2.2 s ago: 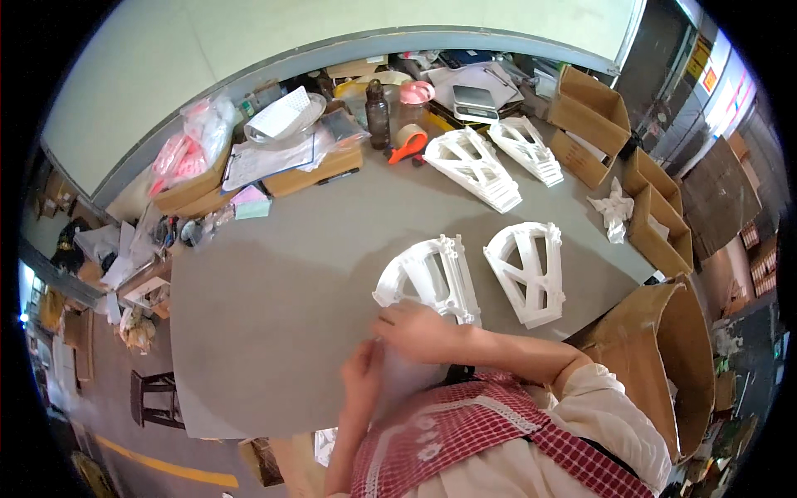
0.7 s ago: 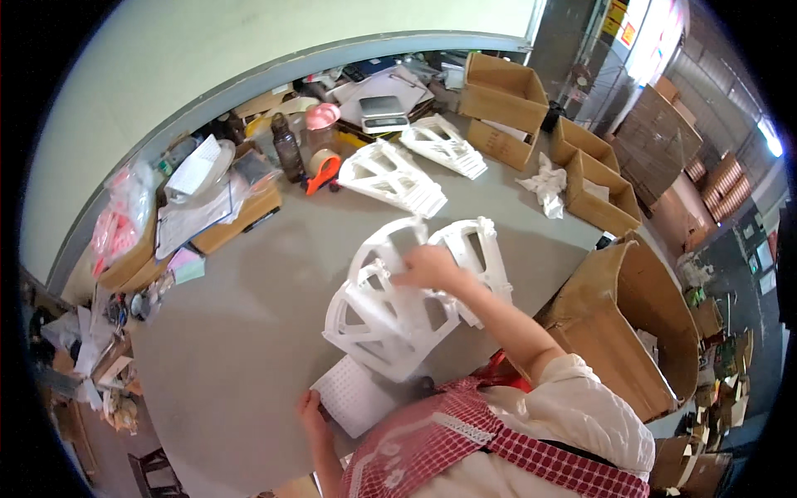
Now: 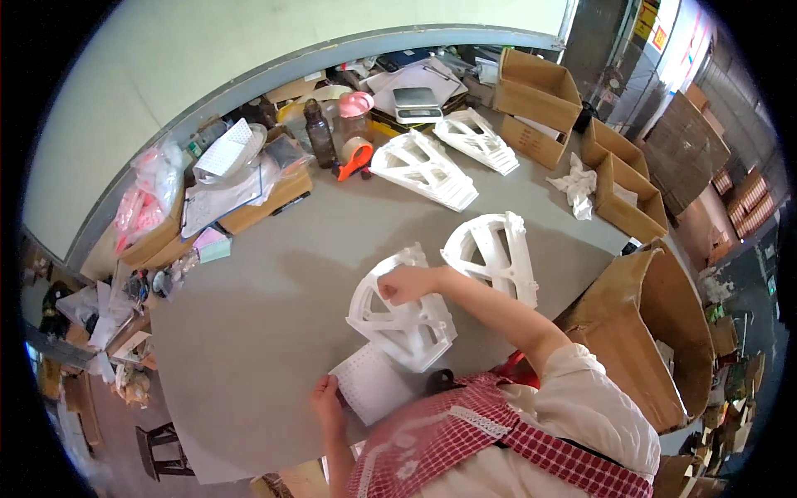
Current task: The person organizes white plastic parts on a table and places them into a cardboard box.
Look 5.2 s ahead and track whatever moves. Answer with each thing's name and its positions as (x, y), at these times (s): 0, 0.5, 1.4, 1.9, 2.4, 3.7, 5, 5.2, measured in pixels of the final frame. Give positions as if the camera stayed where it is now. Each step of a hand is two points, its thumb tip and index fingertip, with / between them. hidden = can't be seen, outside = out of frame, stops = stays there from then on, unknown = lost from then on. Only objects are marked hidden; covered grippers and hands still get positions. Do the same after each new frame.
white sticker sheet: (371, 383) (372, 384) (368, 383) (367, 380) (388, 368) (365, 381) stops
white fan-shaped plastic frame: (402, 315) (402, 315) (403, 306) (487, 261) (491, 261) (491, 261) hidden hidden
left hand: (332, 377)/(339, 376) (334, 376)/(338, 377) (327, 378)/(332, 378) (324, 378)/(330, 377) (350, 364)/(351, 361) (346, 366)/(345, 363) stops
right hand: (395, 302)/(389, 296) (392, 311)/(405, 303) (403, 314)/(408, 300) (485, 255)/(498, 250) (396, 346)/(390, 329) (397, 297)/(398, 293) (427, 283)/(426, 276) (401, 295)/(394, 285)

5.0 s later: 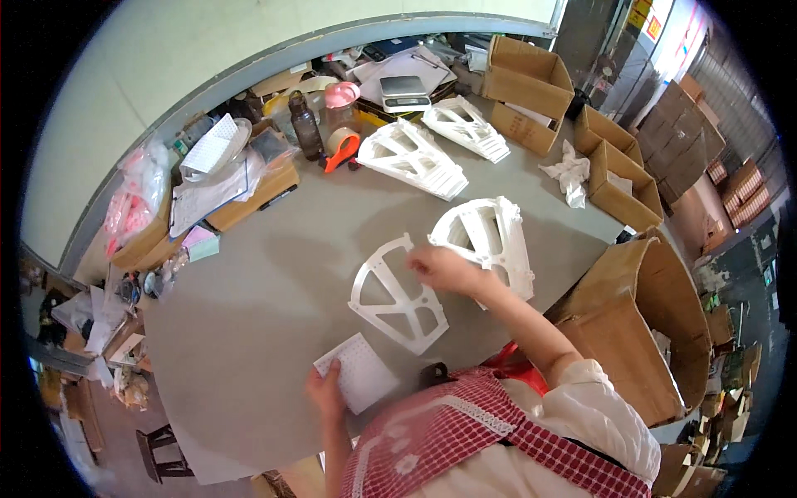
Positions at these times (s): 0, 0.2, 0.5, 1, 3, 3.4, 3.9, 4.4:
white sticker sheet: (357, 372) (358, 371) (359, 373) (358, 374) (383, 313) stops
white fan-shaped plastic frame: (398, 296) (398, 296) (398, 296) (379, 289) hidden hidden hidden hidden
stack of white plastic frames: (489, 249) (489, 249) (489, 249) (489, 249) (512, 247) (510, 272) (509, 291) (508, 293)
left hand: (335, 362)/(332, 357) (337, 360)/(334, 355) (337, 363)/(334, 358) (335, 362)/(329, 355) (469, 264)/(466, 261) (450, 300)/(451, 296) (435, 296)/(437, 289) (444, 294)/(444, 283)
right hand: (419, 273)/(417, 266) (392, 285)/(385, 276) (389, 271)/(393, 260) (375, 294)/(394, 285) (514, 266)/(510, 265) (513, 305)/(510, 309) (546, 291)/(541, 299) (536, 283)/(535, 279)

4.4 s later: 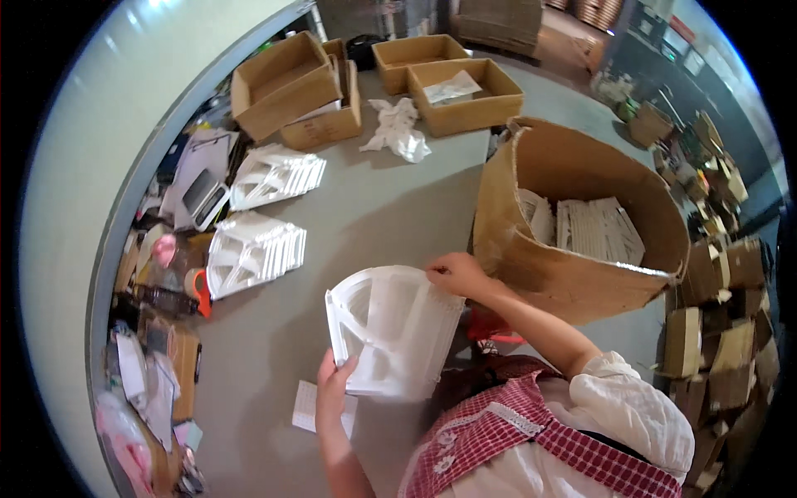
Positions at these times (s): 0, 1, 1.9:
stack of white plastic frames: (392, 331) (399, 367) (404, 359)
left hand: (351, 359)/(346, 345) (424, 419)/(423, 407) (356, 404)/(345, 391)
right hand: (426, 277)/(426, 268) (423, 343)/(425, 340) (448, 351)/(436, 352)

